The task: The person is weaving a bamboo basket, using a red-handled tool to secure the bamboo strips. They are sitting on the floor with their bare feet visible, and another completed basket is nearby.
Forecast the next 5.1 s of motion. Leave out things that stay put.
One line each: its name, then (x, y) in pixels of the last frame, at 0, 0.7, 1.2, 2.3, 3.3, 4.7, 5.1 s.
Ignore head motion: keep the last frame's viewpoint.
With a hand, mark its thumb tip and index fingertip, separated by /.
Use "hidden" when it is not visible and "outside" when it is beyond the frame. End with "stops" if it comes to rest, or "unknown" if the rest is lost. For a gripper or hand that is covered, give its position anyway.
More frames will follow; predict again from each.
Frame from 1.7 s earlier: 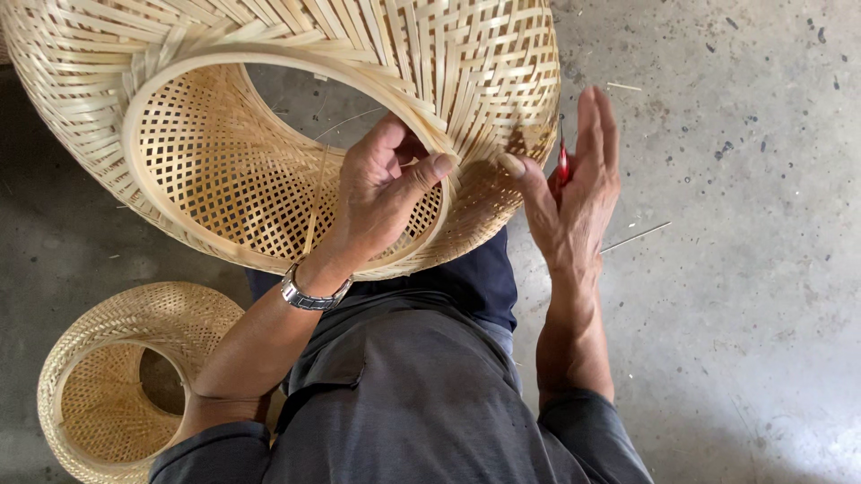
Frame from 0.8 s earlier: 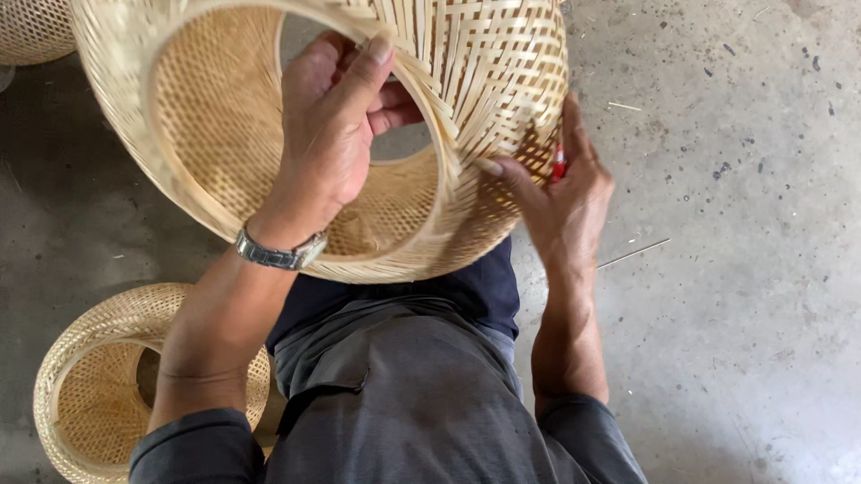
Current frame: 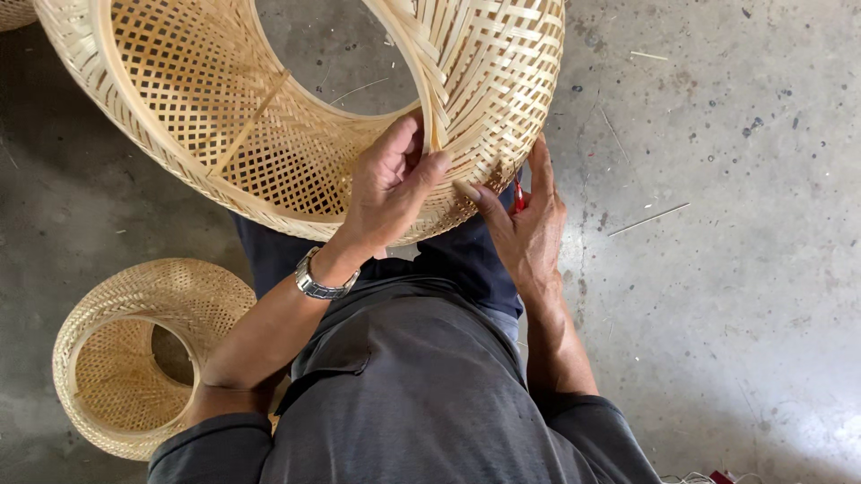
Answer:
large woven bamboo basket: (303, 87) (295, 85) (288, 86) (286, 88) (284, 86) (299, 80) (297, 81)
knife with red band and wooden handle: (519, 202) (525, 196) (528, 207) (514, 217) (513, 213) (505, 224) (493, 226)
left hand: (447, 153)/(448, 116) (451, 156)/(446, 136) (447, 157)/(444, 138) (443, 159)/(443, 145) (443, 157)/(424, 135) (452, 154)/(423, 159) (451, 156)/(426, 155)
right hand: (467, 186)/(540, 127) (500, 200)/(538, 144) (479, 194)/(507, 144) (465, 212)/(486, 166) (471, 202)/(487, 157) (498, 202)/(485, 190) (490, 187)/(472, 188)

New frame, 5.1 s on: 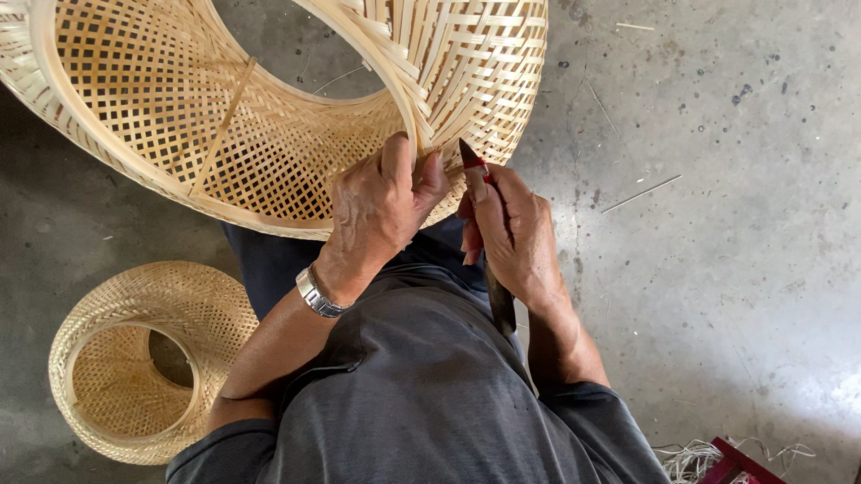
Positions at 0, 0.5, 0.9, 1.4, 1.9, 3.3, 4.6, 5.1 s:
large woven bamboo basket: (269, 81) (265, 82) (258, 83) (249, 77) (259, 100) (279, 85) (259, 75) (257, 76)
knife with red band and wooden handle: (487, 222) (473, 234) (503, 225) (516, 183) (521, 199) (483, 225) (515, 180) (518, 185)
left hand: (439, 151)/(412, 151) (435, 162)/(418, 151) (429, 155)/(418, 153) (438, 164)/(420, 174) (327, 32)/(342, 23) (449, 118)/(444, 81) (446, 136)/(419, 74) (443, 138)/(418, 74)
right hand: (482, 181)/(463, 183) (463, 193)/(452, 198) (494, 193)/(485, 176) (449, 151)/(529, 82) (457, 172)/(523, 123) (479, 187)/(460, 200) (471, 170)/(494, 127) (470, 171)/(492, 131)

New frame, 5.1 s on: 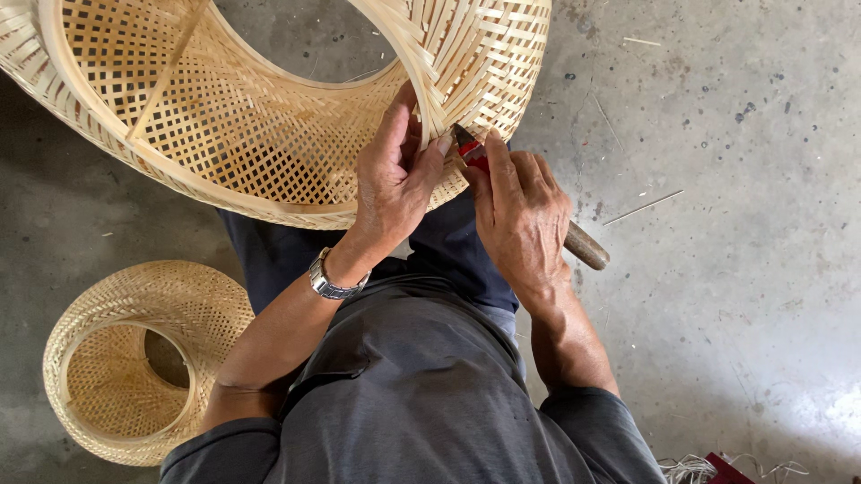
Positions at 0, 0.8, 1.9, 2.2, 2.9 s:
knife with red band and wooden handle: (518, 186) (506, 174) (511, 194) (511, 201) (532, 204)
right hand: (471, 171)/(493, 132) (459, 165)/(478, 123) (469, 177)/(484, 145) (470, 171)/(479, 153) (491, 171)/(494, 166)

